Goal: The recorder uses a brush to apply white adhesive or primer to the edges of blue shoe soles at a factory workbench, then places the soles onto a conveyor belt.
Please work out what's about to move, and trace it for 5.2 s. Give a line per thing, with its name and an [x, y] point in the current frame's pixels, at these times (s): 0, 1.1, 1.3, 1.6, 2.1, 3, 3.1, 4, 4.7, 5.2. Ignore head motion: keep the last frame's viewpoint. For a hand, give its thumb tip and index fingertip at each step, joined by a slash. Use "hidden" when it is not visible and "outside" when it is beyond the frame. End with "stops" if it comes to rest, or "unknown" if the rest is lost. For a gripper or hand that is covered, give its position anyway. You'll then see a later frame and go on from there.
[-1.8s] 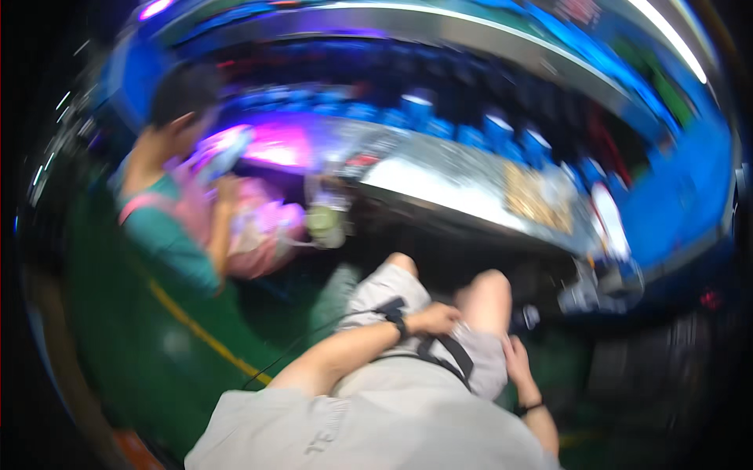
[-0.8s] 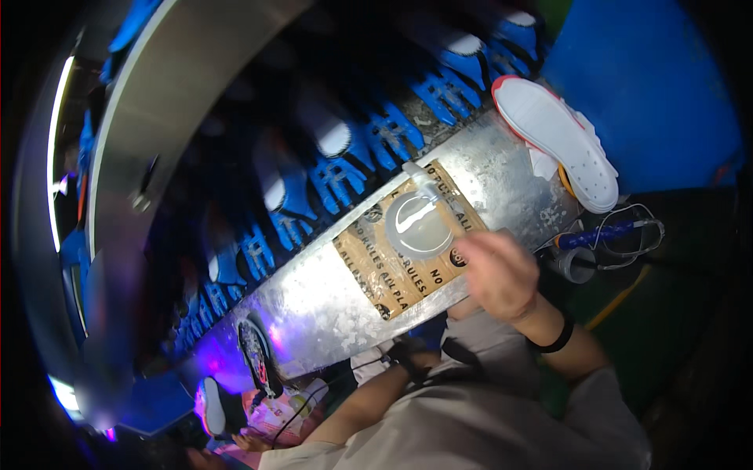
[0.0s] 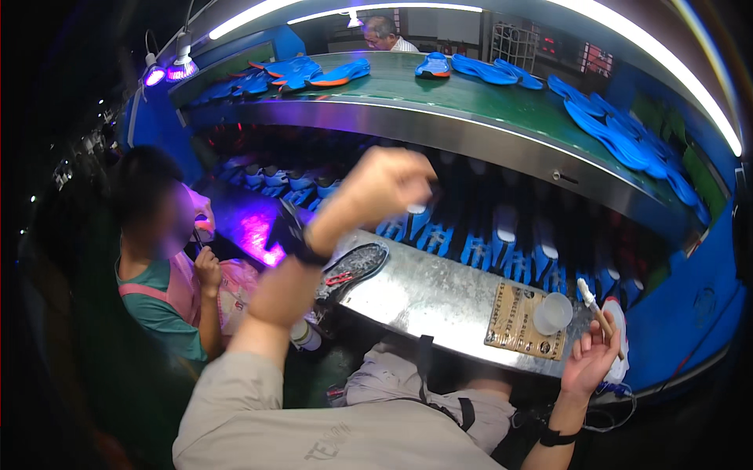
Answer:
wooden-handled glue brush: [601, 320] [601, 339] [587, 342] [592, 314] [577, 301] [507, 324] [506, 323] [503, 368] [505, 369] [526, 342]
blue shoe sole with orange trim: [340, 74] [362, 84] [367, 112] [434, 282] [425, 305] [444, 315] [445, 316] [439, 307] [439, 306] [412, 293]
left hand: [422, 189]/[431, 173] [352, 92]/[335, 106] [359, 142]/[363, 139] [416, 298]/[425, 291] [400, 312]/[427, 309] [437, 349]/[442, 311] [437, 351]/[442, 312] [432, 345]/[442, 307] [435, 349]/[442, 304] [376, 292]/[433, 296]
right hand: [620, 329]/[609, 310] [598, 330]/[592, 321] [576, 333]/[574, 326] [575, 312]/[572, 312] [560, 302]/[561, 307] [484, 318]/[482, 310] [484, 318]/[482, 310] [477, 364]/[474, 357] [479, 365]/[478, 358] [518, 335]/[516, 322]

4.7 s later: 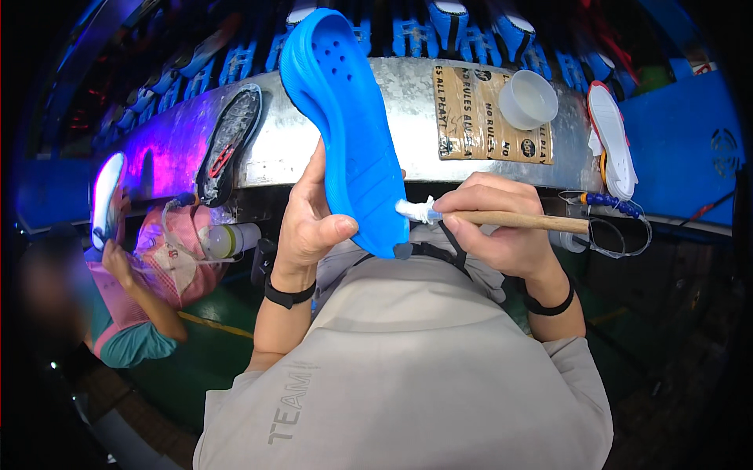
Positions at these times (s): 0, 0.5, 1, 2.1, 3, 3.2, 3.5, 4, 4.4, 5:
wooden-handled glue brush: [494, 217] [514, 156] [487, 139] [485, 154] [527, 146] [583, 110] [565, 99] [562, 120] [493, 136] [494, 146]
blue shoe sole with orange trim: [351, 135] [306, 133] [317, 125] hidden hidden hidden hidden hidden hidden hidden
blue shoe sole with orange trim: hidden hidden hidden hidden [287, 163] [367, 205] [379, 202] [373, 176] [382, 190] [376, 187]
left hand: [359, 224]/[358, 128] [242, 164]/[327, 127] [255, 153]/[334, 125] unknown
right hand: [450, 219]/[444, 208] [499, 147]/[489, 126] [476, 136]/[471, 119] [474, 149]/[469, 133] [492, 129]/[493, 119] [559, 100]/[558, 100] [550, 98]/[551, 102] [531, 114]/[527, 107] [458, 134]/[453, 124] [460, 141]/[455, 133]

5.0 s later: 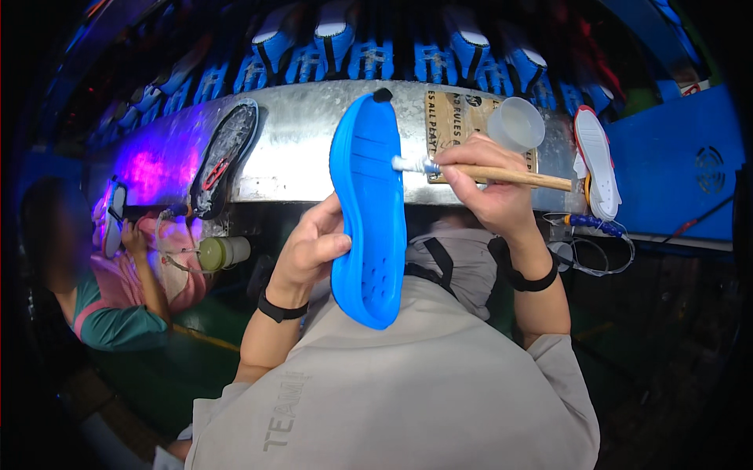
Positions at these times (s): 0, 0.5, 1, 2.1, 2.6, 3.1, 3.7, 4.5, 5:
wooden-handled glue brush: [482, 174] [492, 218] [501, 223] [469, 183] [463, 184] [461, 184] [561, 124] [492, 161] [469, 185]
blue shoe sole with orange trim: [368, 209] [371, 204] [359, 192] hidden hidden hidden hidden hidden hidden
blue shoe sole with orange trim: hidden hidden hidden hidden hidden hidden [274, 100] [359, 175] [368, 179]
left hand: [347, 242]/[373, 189] [358, 243]/[374, 181] [341, 222]/[360, 169] unknown
right hand: [450, 168]/[446, 161] [452, 218]/[450, 213] [465, 228]/[462, 218] [456, 173]/[456, 156] [446, 171]/[450, 152] [445, 167]/[447, 150] [542, 121]/[541, 123] [462, 159]/[455, 148] [435, 179]/[433, 173]

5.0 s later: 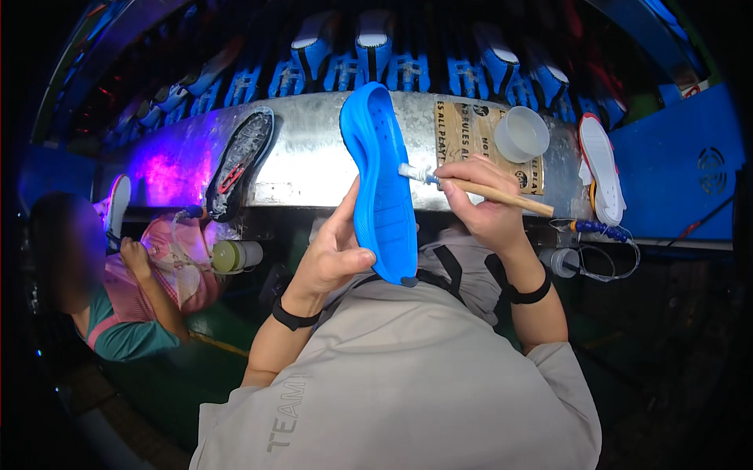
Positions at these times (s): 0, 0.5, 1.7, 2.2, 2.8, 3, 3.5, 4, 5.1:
wooden-handled glue brush: [476, 189] [479, 226] [486, 184] [483, 191] [482, 176] [548, 161] [569, 136] [488, 180] [470, 201]
blue shoe sole with orange trim: [381, 184] [364, 171] hidden outside stops
blue shoe sole with orange trim: hidden hidden hidden [105, 23] [86, 99] [215, 195] [369, 255] [374, 221] [370, 212]
left hand: [376, 260]/[380, 174] [366, 247]/[360, 160] unknown
right hand: [445, 184]/[442, 178] [445, 222]/[443, 218] [476, 178]/[473, 166] [471, 183]/[469, 169] [468, 171]/[467, 161] [525, 148]/[525, 140] [549, 131]/[548, 131] [460, 177]/[456, 167] [438, 205]/[435, 199]

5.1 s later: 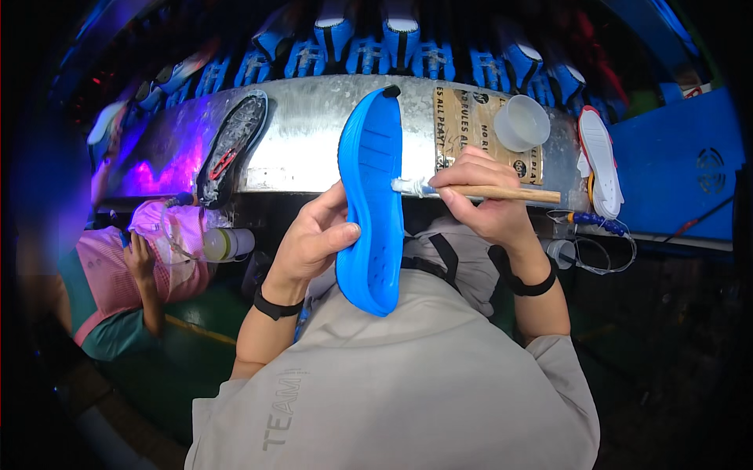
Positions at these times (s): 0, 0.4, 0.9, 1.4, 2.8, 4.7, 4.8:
wooden-handled glue brush: [476, 190] [481, 217] [506, 181] [480, 168] [463, 155] [515, 172] [558, 155]
blue shoe sole with orange trim: [372, 200] [369, 197] [335, 172] [230, 13] outside hidden hidden
left hand: [358, 229]/[376, 179] [356, 226]/[372, 174] [299, 180]/[338, 157] [143, 45]/[237, 3] outside [295, 196]/[338, 179] [274, 190]/[324, 172]
right hand: [443, 194]/[441, 188] [444, 220]/[441, 218] [475, 186]/[467, 174] [468, 160]/[464, 146] [465, 162]/[462, 157] [501, 167]/[500, 156] [538, 142]/[536, 136]

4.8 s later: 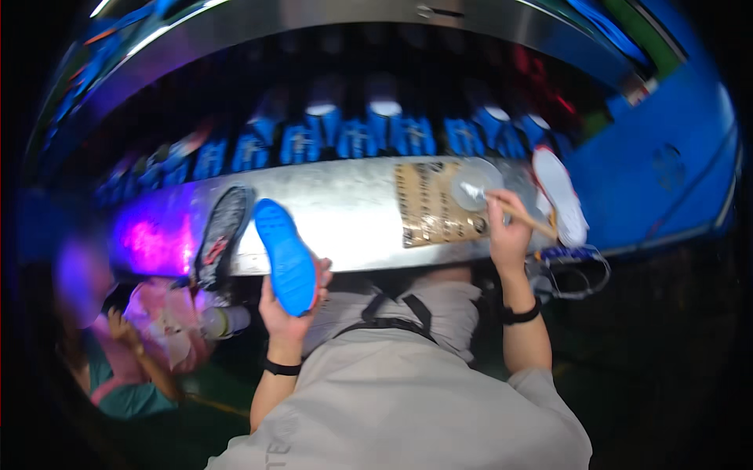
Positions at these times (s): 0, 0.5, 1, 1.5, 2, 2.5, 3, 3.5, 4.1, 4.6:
wooden-handled glue brush: [512, 210] [516, 181] [469, 218] [425, 238] [428, 277] [429, 267] [432, 268] [441, 267] [449, 242] [442, 251]
blue shoe sole with orange trim: [286, 256] [307, 234] [321, 237] [335, 244] [322, 232] [321, 225] [327, 231] [320, 225] outside outside
blue shoe sole with orange trim: hidden hidden hidden hidden hidden hidden hidden hidden [73, 80] [114, 49]
left hand: [267, 272]/[308, 254] [309, 284]/[321, 242] [315, 289]/[334, 239] [324, 298]/[348, 246] [314, 289]/[334, 239] [317, 297]/[331, 231] [323, 296]/[340, 238] [310, 282]/[332, 233] [142, 22]/outside [96, 63]/[101, 67]
right hand: [492, 203]/[490, 197] [501, 183]/[501, 184] [447, 213]/[444, 203] [397, 238]/[392, 230] [398, 280]/[393, 273] [403, 270]/[397, 262] [399, 269]/[396, 263] [413, 268]/[406, 263] [432, 236]/[429, 228] [428, 245]/[424, 235]

